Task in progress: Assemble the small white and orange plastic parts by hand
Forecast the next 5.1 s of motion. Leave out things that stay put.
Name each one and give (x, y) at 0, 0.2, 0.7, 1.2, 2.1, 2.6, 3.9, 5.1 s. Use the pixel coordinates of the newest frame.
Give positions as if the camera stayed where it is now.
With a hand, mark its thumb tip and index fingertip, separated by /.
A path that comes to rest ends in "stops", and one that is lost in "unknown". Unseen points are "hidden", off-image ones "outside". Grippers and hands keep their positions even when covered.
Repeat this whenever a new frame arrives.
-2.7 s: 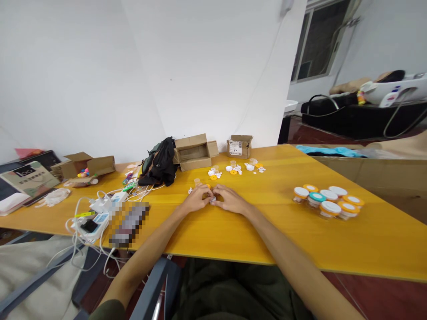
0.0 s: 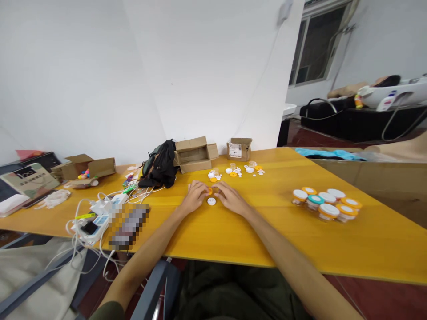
orange round plastic cap: (209, 190) (213, 191) (219, 192) (220, 189) (220, 186) (221, 184) (221, 184) (218, 190)
left hand: (208, 193)/(210, 196) (212, 193)/(213, 195) (217, 208)/(215, 201) (213, 202)/(213, 202) (210, 199)/(212, 204) (212, 201)/(213, 203) (214, 204)/(214, 198) (218, 202)/(212, 196)
right hand: (216, 194)/(208, 190) (213, 194)/(209, 195) (220, 195)/(218, 195) (220, 191)/(219, 193) (217, 186)/(222, 191) (221, 180)/(223, 187) (217, 186)/(220, 189) (215, 187)/(219, 192)

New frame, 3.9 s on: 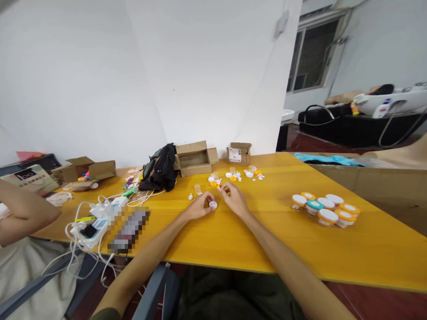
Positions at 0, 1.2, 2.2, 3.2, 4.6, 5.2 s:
orange round plastic cap: (221, 188) (218, 194) (216, 196) (230, 186) (215, 196) (215, 196)
right hand: (217, 190)/(220, 193) (215, 192)/(218, 196) (214, 195)/(216, 200) (227, 181)/(229, 190) (213, 195)/(216, 201) (212, 197)/(213, 201)

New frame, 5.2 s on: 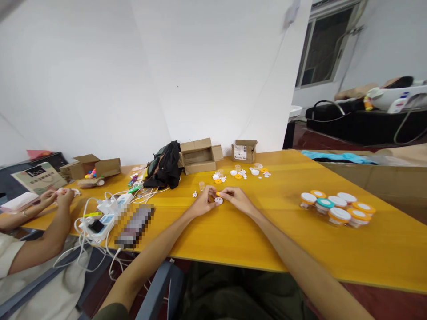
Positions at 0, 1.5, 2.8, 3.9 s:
right hand: (216, 194)/(218, 199) (216, 203)/(214, 200) (216, 203)/(214, 200) (227, 182)/(225, 181)

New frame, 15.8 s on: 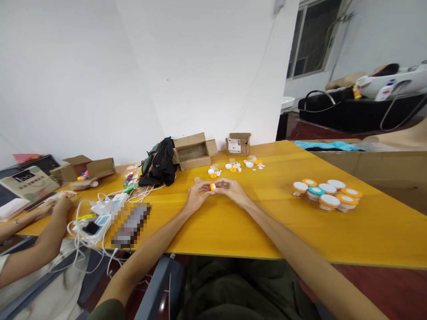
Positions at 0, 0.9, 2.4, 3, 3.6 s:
left hand: (216, 192)/(214, 185) (215, 192)/(214, 185) (217, 198)/(217, 188) (197, 193)/(198, 192) (199, 195)/(200, 196)
right hand: (211, 192)/(212, 186) (211, 187)/(211, 195) (215, 190)/(211, 189) stops

